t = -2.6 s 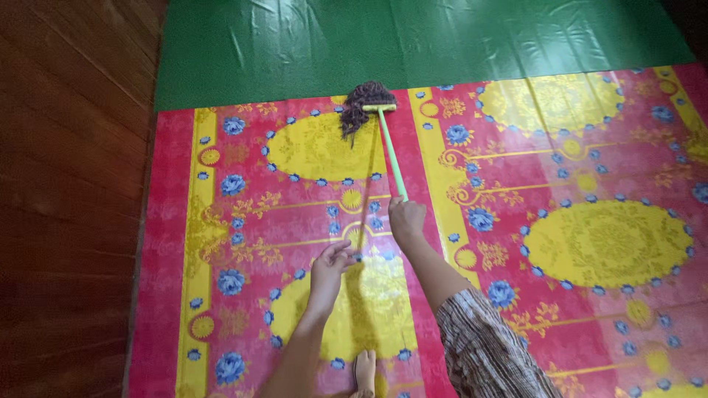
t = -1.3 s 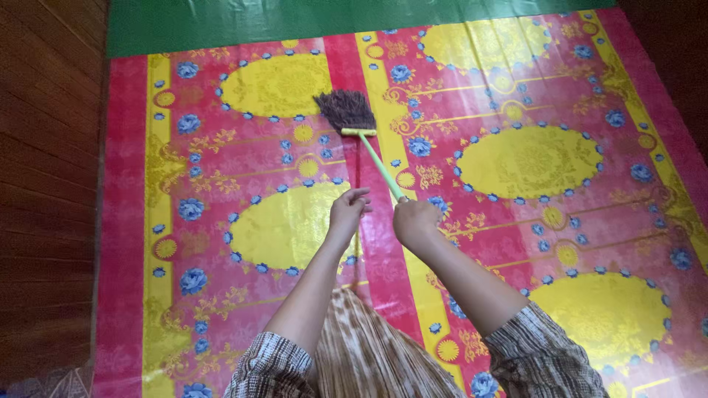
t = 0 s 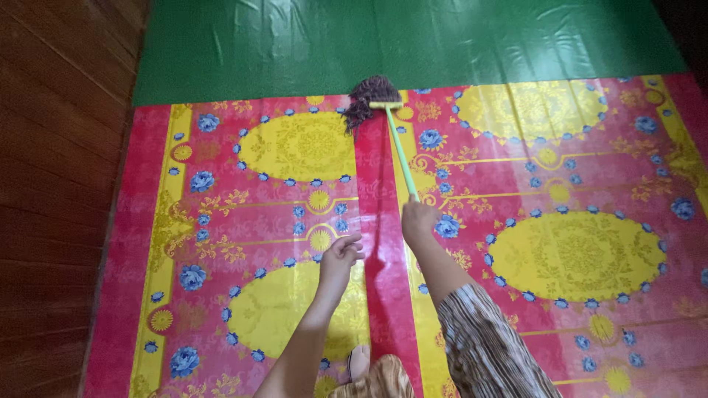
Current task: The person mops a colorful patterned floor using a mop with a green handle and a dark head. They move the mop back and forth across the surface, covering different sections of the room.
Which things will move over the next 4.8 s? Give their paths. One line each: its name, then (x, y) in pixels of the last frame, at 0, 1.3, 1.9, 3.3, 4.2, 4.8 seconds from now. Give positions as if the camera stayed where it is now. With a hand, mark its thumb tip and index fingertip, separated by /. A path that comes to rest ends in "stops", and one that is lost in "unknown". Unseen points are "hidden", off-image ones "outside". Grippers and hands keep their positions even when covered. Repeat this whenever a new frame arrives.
green-handled mop with dark head: (394, 129) (412, 184) (419, 121) (434, 200) (439, 118) (448, 187)
left hand: (353, 249)/(359, 237) (378, 282)/(383, 269) (374, 237)/(378, 226) (402, 277)/(407, 263) (389, 236)/(394, 226) (431, 270)/(437, 259)
right hand: (414, 209)/(417, 199) (432, 268)/(434, 252) (438, 194)/(438, 179) (453, 277)/(452, 271) (462, 195)/(462, 187) (519, 279)/(511, 265)

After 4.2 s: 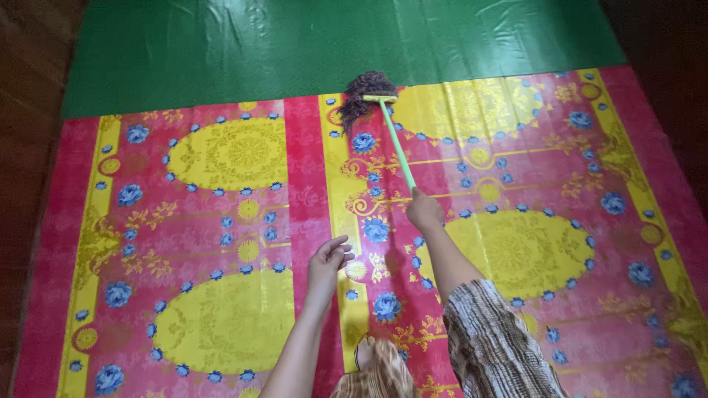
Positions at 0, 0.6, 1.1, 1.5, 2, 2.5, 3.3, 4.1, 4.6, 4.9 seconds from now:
green-handled mop with dark head: (389, 124) (393, 197) (400, 243) (405, 182) (401, 129) (424, 181) (438, 205) (428, 128) (474, 212) (503, 254)
left hand: (339, 249)/(345, 238) (379, 283)/(385, 270) (375, 295)/(382, 280) (369, 270)/(373, 260) (357, 240)/(362, 232) (393, 279)/(399, 269) (415, 318)/(391, 281) (399, 265)/(378, 234) (473, 325)/(450, 285) (488, 331)/(466, 292)
right hand: (416, 200)/(417, 192) (465, 285)/(459, 271) (448, 314)/(443, 301) (436, 247)/(434, 240) (430, 190)/(428, 185) (471, 252)/(467, 247) (468, 275)/(466, 271) (457, 195)/(455, 193) (525, 291)/(522, 288) (547, 321)/(542, 317)

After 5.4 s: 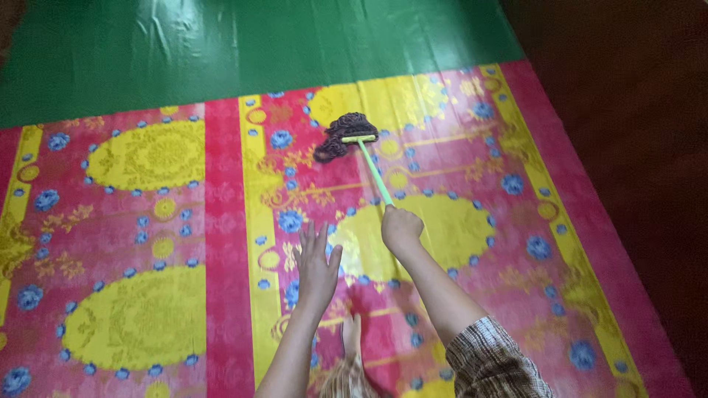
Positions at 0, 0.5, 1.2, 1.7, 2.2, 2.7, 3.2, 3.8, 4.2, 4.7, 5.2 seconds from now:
green-handled mop with dark head: (367, 157) (362, 107) (391, 166) (394, 204) (381, 141) (380, 110) (433, 168) (443, 201) (419, 148) (412, 108) (443, 152)
left hand: (340, 247)/(325, 223) (312, 218)/(297, 199) (371, 247)/(357, 218) (375, 261)/(360, 235) (350, 242)/(335, 219) (348, 224)/(333, 204) (428, 252)/(414, 225) (424, 267)/(407, 241) (389, 250)/(373, 227) (387, 231)/(371, 209) (435, 246)/(419, 219)
right hand: (392, 215)/(393, 215) (374, 164)/(380, 167) (440, 221)/(440, 221) (412, 264)/(412, 263) (403, 195)/(403, 197) (410, 175)/(411, 174) (484, 217)/(482, 217) (464, 243)/(463, 243) (440, 209)/(439, 210) (437, 177)/(439, 171) (484, 215)/(483, 212)

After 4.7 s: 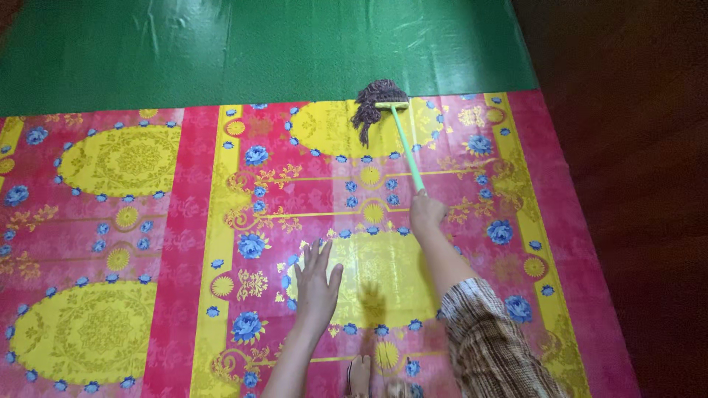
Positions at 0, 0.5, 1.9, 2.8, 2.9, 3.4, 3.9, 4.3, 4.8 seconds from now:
green-handled mop with dark head: (400, 129) (423, 181) (435, 140) (482, 222) (491, 242) (494, 256) (464, 173) (454, 131) (489, 178)
left hand: (340, 267)/(328, 241) (384, 291)/(372, 260) (398, 272)/(385, 246) (457, 326)/(443, 291) (467, 334)/(454, 299) (484, 346)/(467, 310) (448, 295)/(435, 266) (414, 269)/(401, 243) (481, 313)/(467, 280)
right hand: (420, 204)/(424, 197) (459, 254)/(461, 249) (444, 209)/(446, 208) (552, 292)/(551, 292) (564, 314)/(560, 314) (533, 326)/(530, 325) (491, 234)/(489, 235) (475, 197)/(475, 195) (536, 260)/(539, 256)

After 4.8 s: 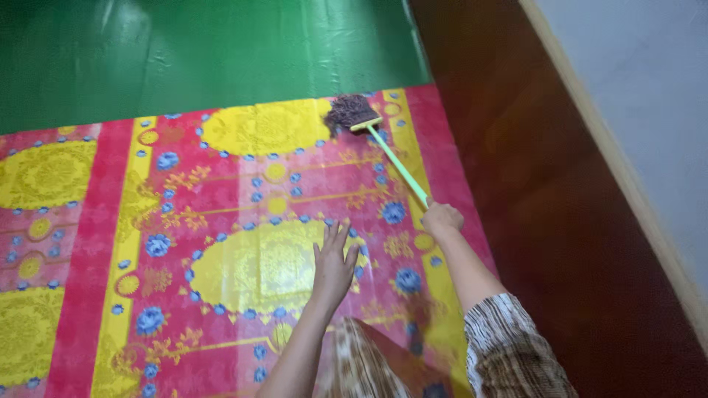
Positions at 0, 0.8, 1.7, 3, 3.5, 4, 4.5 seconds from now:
green-handled mop with dark head: (383, 145) (388, 167) (384, 120) (403, 159) (407, 118) (435, 165) (469, 200)
left hand: (357, 246)/(347, 221) (375, 248)/(366, 223) (352, 240)/(342, 219) (384, 249)/(373, 224) (358, 234)/(348, 214) (422, 269)/(411, 241) (466, 274)/(455, 244)
right hand: (424, 211)/(431, 209) (421, 223)/(424, 223) (420, 182)/(421, 187) (441, 210)/(441, 211) (432, 179)/(430, 175) (500, 227)/(499, 232) (532, 254)/(529, 256)

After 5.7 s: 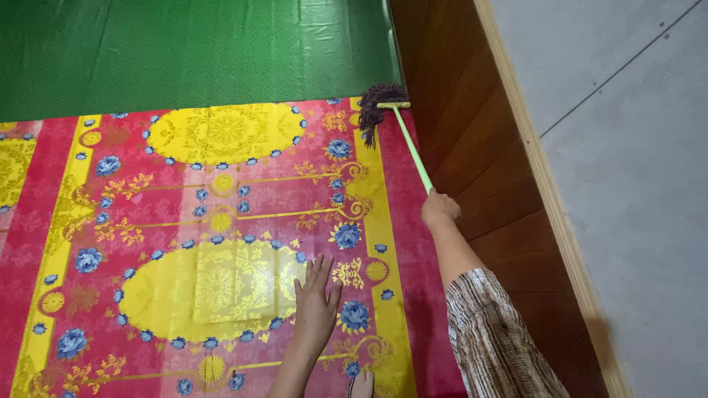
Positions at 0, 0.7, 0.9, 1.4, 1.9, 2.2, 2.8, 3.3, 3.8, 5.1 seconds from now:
green-handled mop with dark head: (405, 130) (416, 214) (424, 240) (447, 265) (443, 291) (477, 348) outside (476, 329) (452, 253) (411, 320)
left hand: (339, 283)/(330, 257) (377, 370)/(360, 337) outside/(367, 374) outside outside outside outside outside outside outside
right hand: (432, 200)/(434, 192) (452, 292)/(451, 284) (471, 324)/(469, 317) (494, 353)/(491, 348) (493, 385)/(488, 375) outside outside outside (480, 338)/(478, 324) outside/(465, 388)

